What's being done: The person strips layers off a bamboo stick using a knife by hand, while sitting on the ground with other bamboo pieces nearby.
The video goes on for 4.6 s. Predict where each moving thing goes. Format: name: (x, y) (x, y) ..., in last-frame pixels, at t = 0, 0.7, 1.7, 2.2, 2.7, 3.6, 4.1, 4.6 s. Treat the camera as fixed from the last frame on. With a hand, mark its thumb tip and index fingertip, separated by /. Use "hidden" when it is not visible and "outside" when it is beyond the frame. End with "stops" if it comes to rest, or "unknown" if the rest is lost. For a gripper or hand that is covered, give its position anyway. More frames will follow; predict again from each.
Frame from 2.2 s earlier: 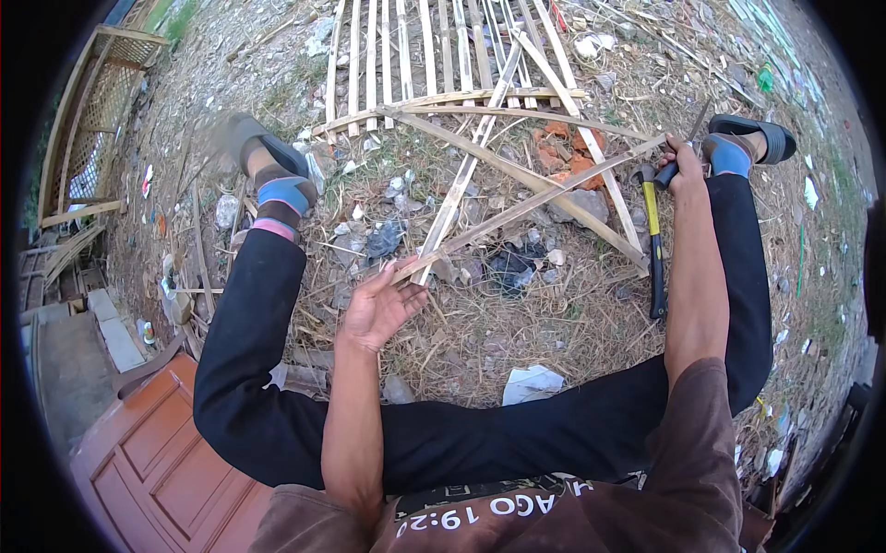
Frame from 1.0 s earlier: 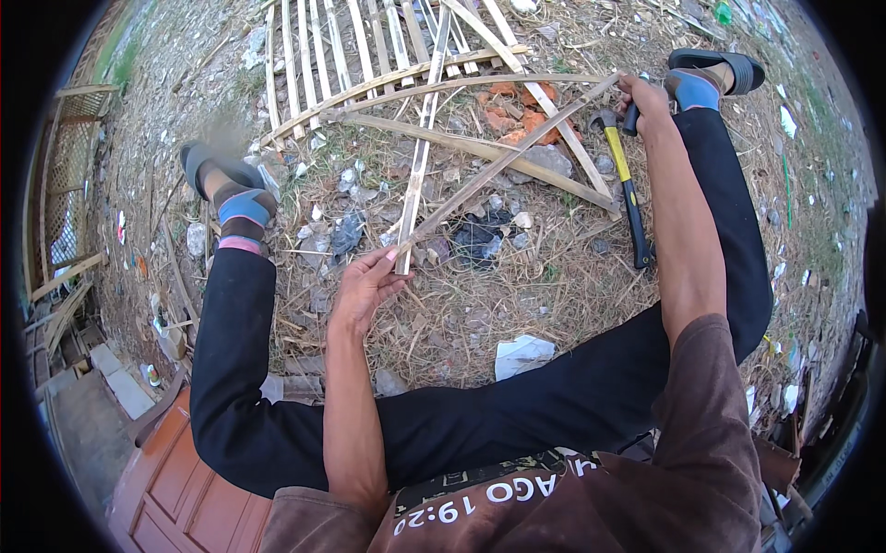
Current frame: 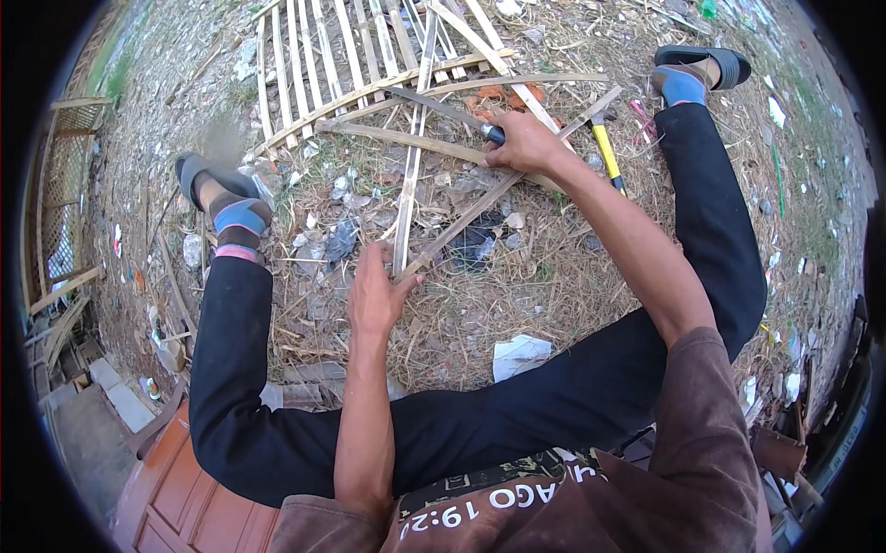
thin bamboo strip: (501, 188) (506, 168) (496, 164) stops
large black-handled knife: (457, 115) (460, 89) (669, 131) (658, 142) stops
left hand: (416, 277)/(385, 250) (407, 270)/(398, 258) (348, 134)/(342, 126) (213, 145)/(212, 137) (263, 212)/(262, 204) (275, 216)/(272, 208) (277, 224)/(276, 215) (298, 228)/(302, 215)
right hand: (486, 166)/(491, 136) (492, 133)/(493, 121) (654, 158)/(686, 140) (634, 117)/(629, 106) (623, 108)/(614, 89) (624, 106)/(618, 89) (627, 100)/(627, 92) (661, 103)/(670, 98)

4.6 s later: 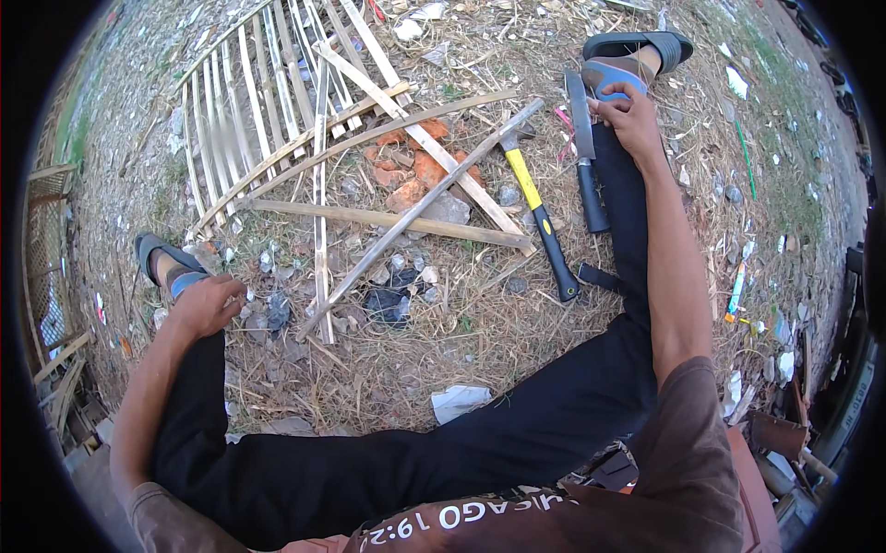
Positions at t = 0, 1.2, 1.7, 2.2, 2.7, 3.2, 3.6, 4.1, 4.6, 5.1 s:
thin bamboo strip: (417, 209) (417, 209) (417, 209) (417, 209) (422, 200) (424, 192) (421, 198) (426, 201) stops
left hand: (237, 306)/(239, 293) (316, 345)/(313, 330) (282, 320)/(281, 310) (277, 247)/(268, 237) (311, 293)/(304, 289) (320, 302)/(318, 301) (311, 304)/(311, 304) (316, 304)/(315, 305) (312, 301)/(308, 302) (294, 307)/(281, 302)
right hand: (590, 104)/(601, 96) (317, 354)/(310, 333) (443, 265)/(454, 239) (487, 216)/(499, 198) (465, 136)/(483, 147) (464, 128)/(473, 137) (459, 126)/(465, 137) (455, 123)/(466, 133) (455, 117)/(461, 112) (464, 115)/(470, 112)

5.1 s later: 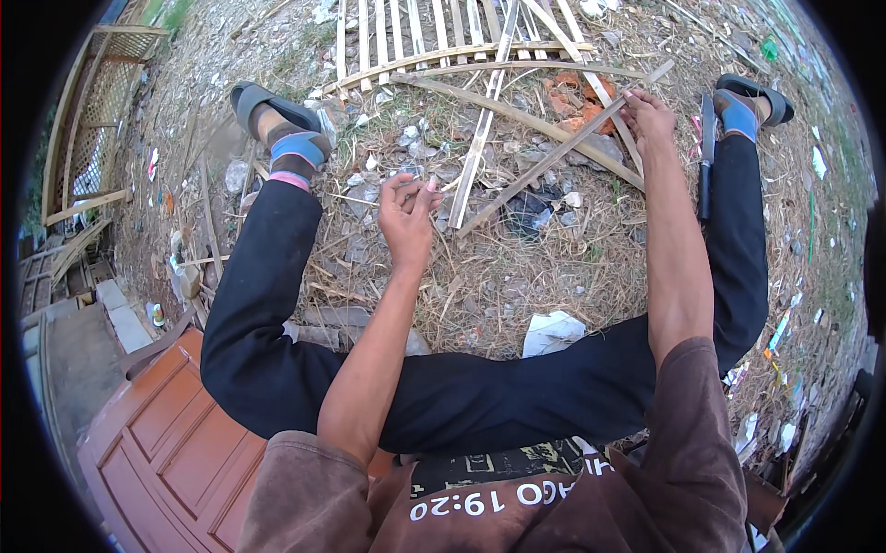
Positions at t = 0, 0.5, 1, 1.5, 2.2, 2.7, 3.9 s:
left hand: (429, 184)/(413, 177) (445, 198)/(427, 177) (442, 201)/(432, 183) (436, 199)/(424, 187) (433, 198)/(426, 188) (437, 203)/(430, 191) (441, 208)/(426, 193)

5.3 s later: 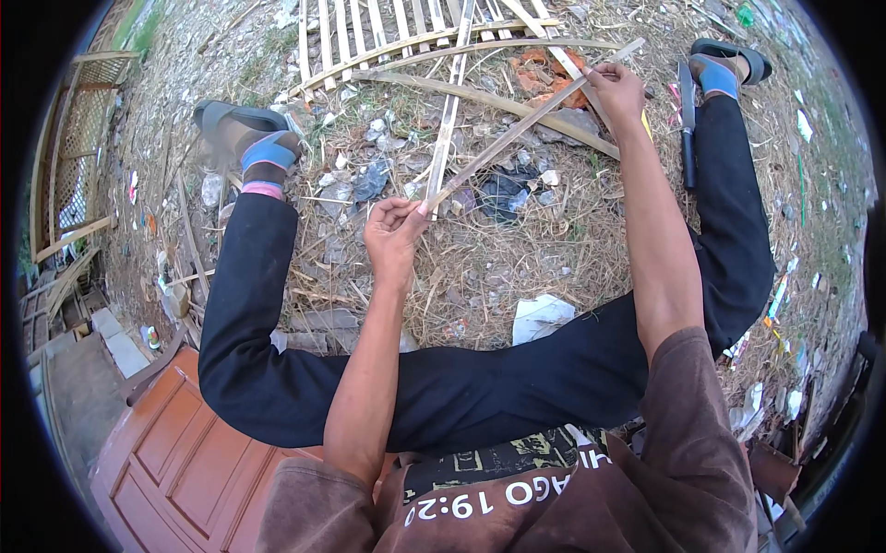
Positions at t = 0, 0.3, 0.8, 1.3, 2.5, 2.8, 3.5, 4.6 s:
thin bamboo strip: (527, 123) (530, 119) (544, 99) (578, 45) (592, 39) stops
frame of crossed bamboo slats: (454, 90) (454, 90) (465, 83) (494, 8) stops
left hand: (421, 207)/(407, 201) (420, 209)/(405, 202) (440, 206)/(423, 202) (545, 150)/(530, 149) (570, 128)/(561, 114) (570, 126)/(563, 109) (576, 127)/(573, 108) (575, 124)/(553, 87)
right hand: (583, 71)/(594, 72) (593, 84)/(605, 81) (601, 68)/(608, 77) (607, 41)/(612, 38) (564, 120)/(571, 131) stops

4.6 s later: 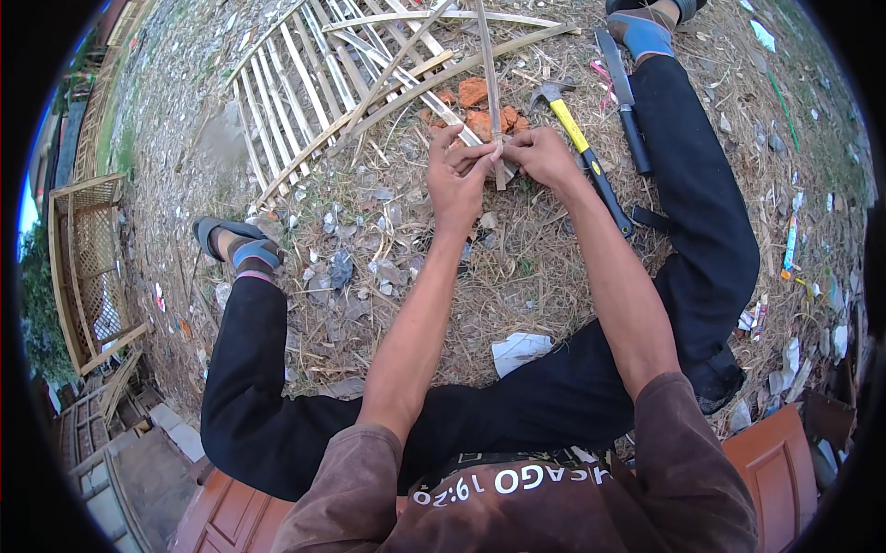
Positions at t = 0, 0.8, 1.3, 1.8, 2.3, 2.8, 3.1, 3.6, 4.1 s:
thin bamboo strip: (489, 64) (489, 65) (491, 58) (415, 129) (393, 171) (417, 158) (401, 202) (381, 230) (381, 229)
large black-handled knife: (623, 98) (623, 98) (623, 98) (623, 98) (623, 98) (623, 98) (624, 97) (631, 94) (475, 114)
left hand: (496, 157)/(463, 127) (488, 152)/(472, 133) (416, 156)/(414, 141) (364, 187)/(363, 180) (322, 159)/(320, 152) (422, 159)/(432, 150) (408, 205)/(408, 192) (385, 233)/(379, 229) (380, 235)/(376, 231)
right hand: (499, 152)/(504, 155) (495, 149)/(503, 158) (492, 142)/(502, 157) (432, 265)/(441, 274) (423, 307)/(428, 309) (458, 284)/(469, 273) (620, 133)/(630, 119) (628, 122)/(647, 108) (505, 167)/(522, 148)

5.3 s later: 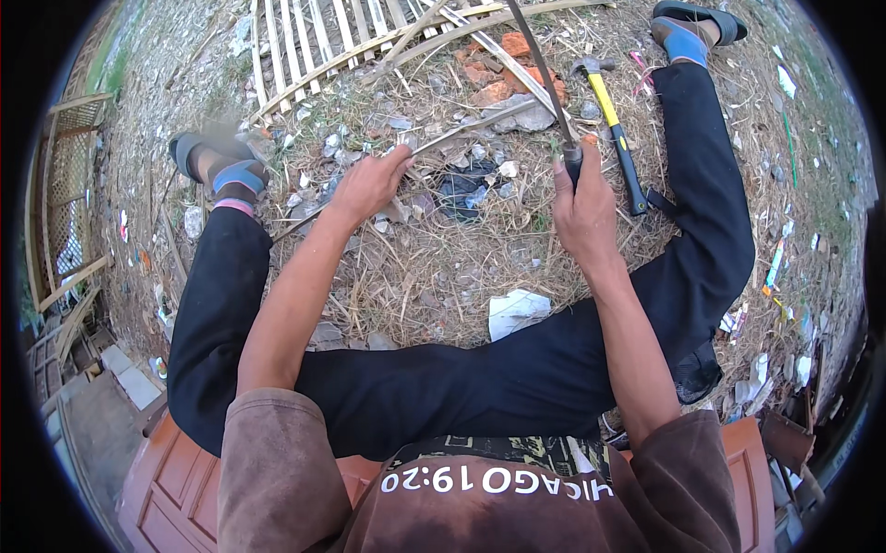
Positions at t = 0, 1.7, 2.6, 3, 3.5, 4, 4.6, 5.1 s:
large black-handled knife: (550, 90) (545, 103) (542, 131) (551, 98) (544, 130) (549, 105) (535, 117) (538, 136)
right hand: (560, 166)/(572, 154) (559, 158)/(573, 164) (556, 160)/(570, 170) (557, 156)/(569, 165) (561, 162)/(562, 182) (559, 150)/(571, 165) stops

